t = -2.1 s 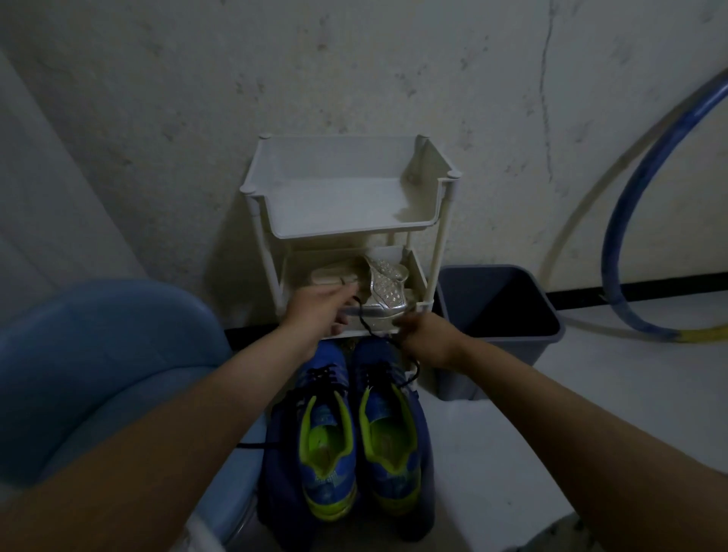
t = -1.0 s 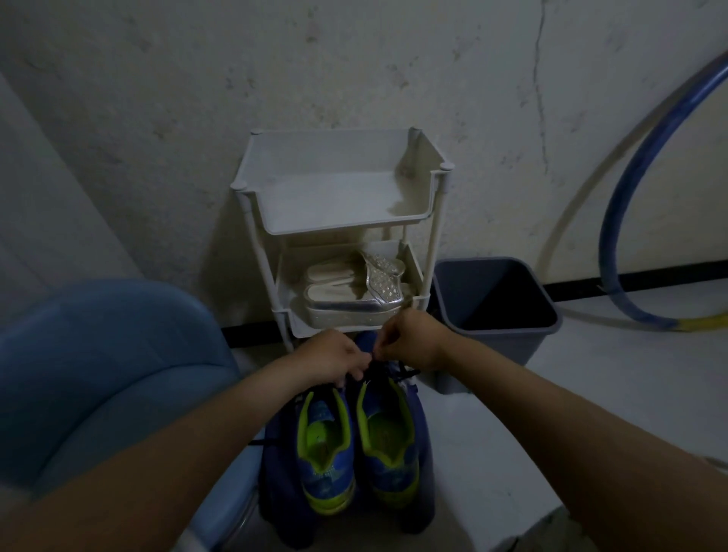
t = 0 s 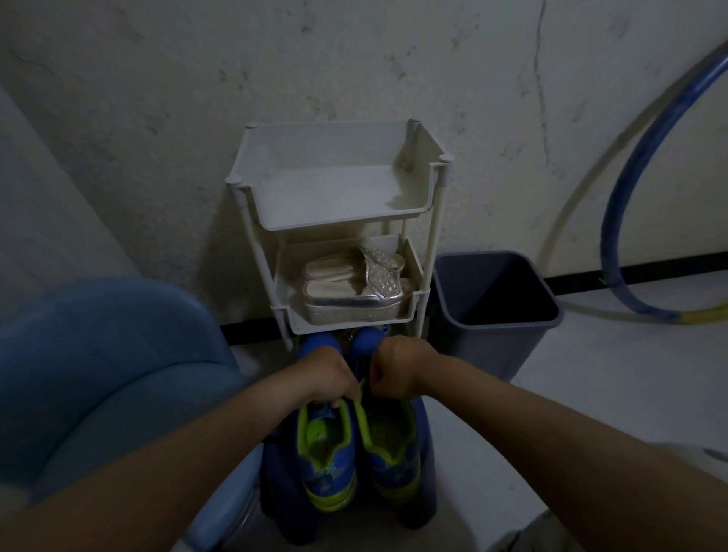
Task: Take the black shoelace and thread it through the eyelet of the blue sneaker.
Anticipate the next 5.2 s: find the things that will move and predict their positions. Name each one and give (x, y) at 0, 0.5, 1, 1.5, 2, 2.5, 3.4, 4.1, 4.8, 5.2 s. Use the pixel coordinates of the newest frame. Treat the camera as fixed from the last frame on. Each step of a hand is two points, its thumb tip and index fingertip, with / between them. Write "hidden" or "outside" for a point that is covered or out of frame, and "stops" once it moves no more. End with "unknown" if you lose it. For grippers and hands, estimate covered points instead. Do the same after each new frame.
black shoelace: (365, 378) (360, 379) (349, 357) (343, 339) (329, 336) (321, 366) (323, 325) (351, 320) (365, 326) (370, 359)
left hand: (355, 394)/(351, 395) (348, 388)/(350, 393) (324, 336)/(324, 345) (341, 363)/(347, 367) (324, 312)/(330, 331) (302, 316)/(303, 329) (290, 361)/(287, 374) (323, 366)/(313, 366) (364, 309)/(367, 326) (366, 342)/(365, 355)
right hand: (373, 381)/(382, 381) (363, 392)/(371, 388) (353, 353)/(350, 354) (335, 329)/(346, 338) (333, 326)/(342, 345) (341, 370)/(351, 370) (315, 311)/(320, 328) (377, 274)/(365, 284) (371, 310)/(369, 316) (375, 357)/(383, 359)

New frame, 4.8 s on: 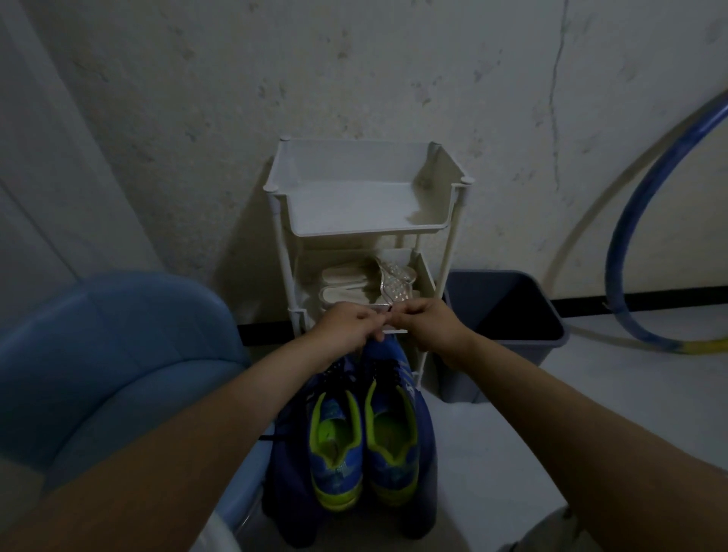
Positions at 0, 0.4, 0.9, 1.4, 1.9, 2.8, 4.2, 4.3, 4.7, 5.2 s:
black shoelace: (381, 332) (383, 364) (396, 377) (402, 383) (403, 380) (401, 345) (394, 376) stops
left hand: (382, 316)/(384, 332) (382, 347)/(380, 360) (392, 377)/(389, 383) (401, 382)/(398, 390) (403, 393)/(400, 389) (399, 296)/(405, 307) (331, 366)/(302, 365) (318, 373)/(297, 366) (382, 383)/(373, 380) (379, 386)/(376, 392)
right hand: (389, 316)/(386, 323) (389, 362)/(396, 365) (413, 394)/(419, 393) (414, 392)/(418, 392) (414, 395)/(418, 396) (409, 341)/(400, 338) (439, 380)/(440, 378) (442, 383)/(443, 375) (395, 379)/(405, 382) (406, 387)/(415, 394)

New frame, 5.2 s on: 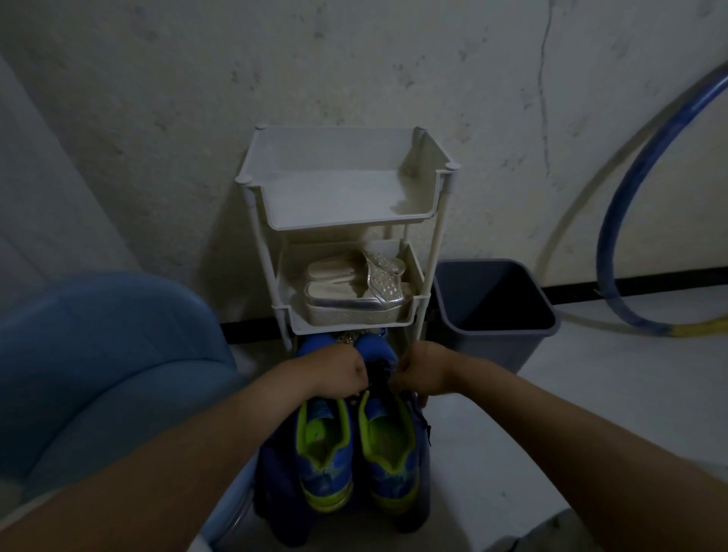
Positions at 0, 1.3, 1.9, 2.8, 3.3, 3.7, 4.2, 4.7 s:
black shoelace: (380, 376) (380, 339) (384, 330) (379, 379) (378, 376) stops
left hand: (367, 383)/(364, 389) (337, 322)/(367, 302) (350, 254)/(370, 274) (354, 393)/(358, 384) (367, 378)/(365, 381) (358, 381)/(350, 387) (368, 373)/(368, 376) (360, 372)/(351, 376)
right hand: (394, 383)/(404, 389) (401, 314)/(378, 317) (386, 263)/(373, 279) (396, 383)/(402, 381) (394, 382)/(395, 384) (406, 380)/(399, 381) (395, 375)/(391, 374) (397, 370)/(396, 371)

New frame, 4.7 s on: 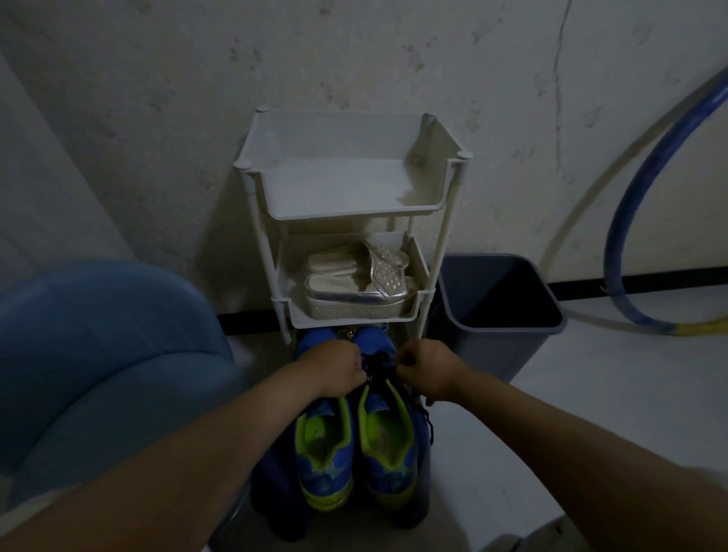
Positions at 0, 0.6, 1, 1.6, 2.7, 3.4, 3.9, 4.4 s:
left hand: (362, 369)/(352, 373) (366, 363)/(368, 360) (363, 365)/(354, 361) (362, 354)/(364, 357) (353, 350)/(356, 349) (356, 348)/(352, 347) (365, 357)/(365, 359) (357, 352)/(360, 355)
right hand: (400, 367)/(399, 368) (390, 363)/(391, 366) (393, 361)/(397, 363) (388, 355)/(391, 359) (384, 348)/(382, 346) (395, 348)/(397, 352) (386, 358)/(387, 360) (394, 359)/(391, 352)

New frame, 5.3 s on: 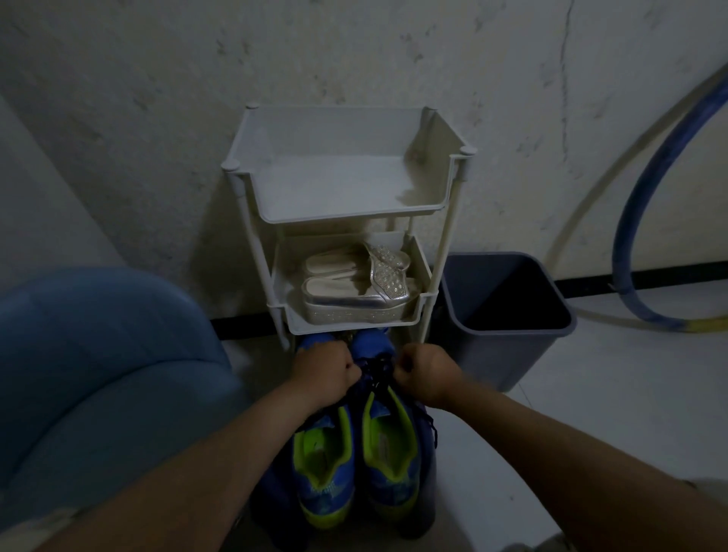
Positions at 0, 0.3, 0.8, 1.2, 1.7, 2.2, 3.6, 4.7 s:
left hand: (355, 366)/(346, 373) (355, 370)/(354, 370) (366, 374)/(366, 378) (363, 378)/(358, 375) (363, 381)/(370, 378) (350, 378)/(345, 373) (372, 420)/(368, 373) (364, 386)/(357, 384)
right hand: (393, 370)/(401, 375) (397, 372)/(396, 369) (389, 379)/(385, 378) (390, 377)/(395, 374) (392, 385)/(385, 382) (401, 379)/(401, 372) (380, 432)/(386, 408) (389, 392)/(395, 375)

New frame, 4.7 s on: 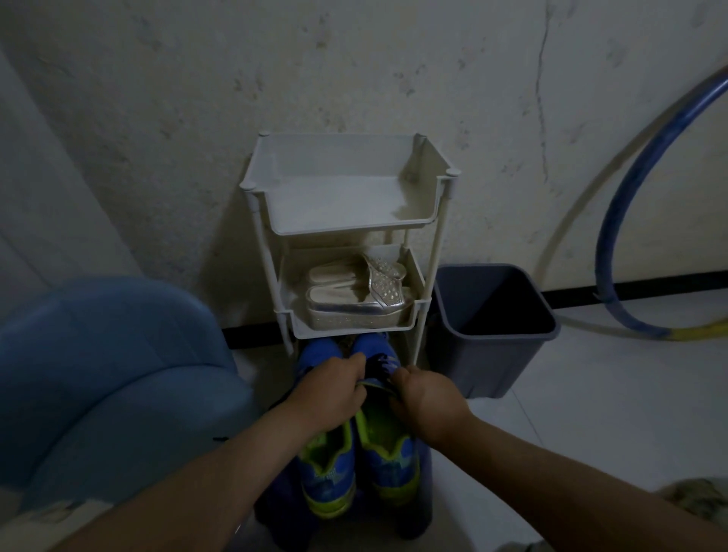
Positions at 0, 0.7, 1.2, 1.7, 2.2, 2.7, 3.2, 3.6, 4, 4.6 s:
black shoelace: (379, 369) (379, 369) (379, 369) (377, 381) (377, 381) (378, 381) (389, 346) (390, 329) (382, 333) (377, 345)
left hand: (363, 383)/(357, 381) (379, 379)/(367, 379) (376, 394)/(366, 378) (346, 409)/(352, 397) (335, 397)/(328, 405) (330, 384)/(353, 383) (374, 344)/(387, 331) (379, 321)/(375, 330) (390, 356)/(391, 355) (366, 349)/(367, 336)
right hand: (386, 389)/(392, 374) (393, 399)/(397, 388) (377, 392)/(384, 381) (400, 395)/(394, 384) (412, 392)/(413, 392) (417, 375)/(422, 375) (388, 341)/(385, 336) (395, 331)/(390, 327) (387, 334)/(385, 325) (384, 349)/(382, 347)

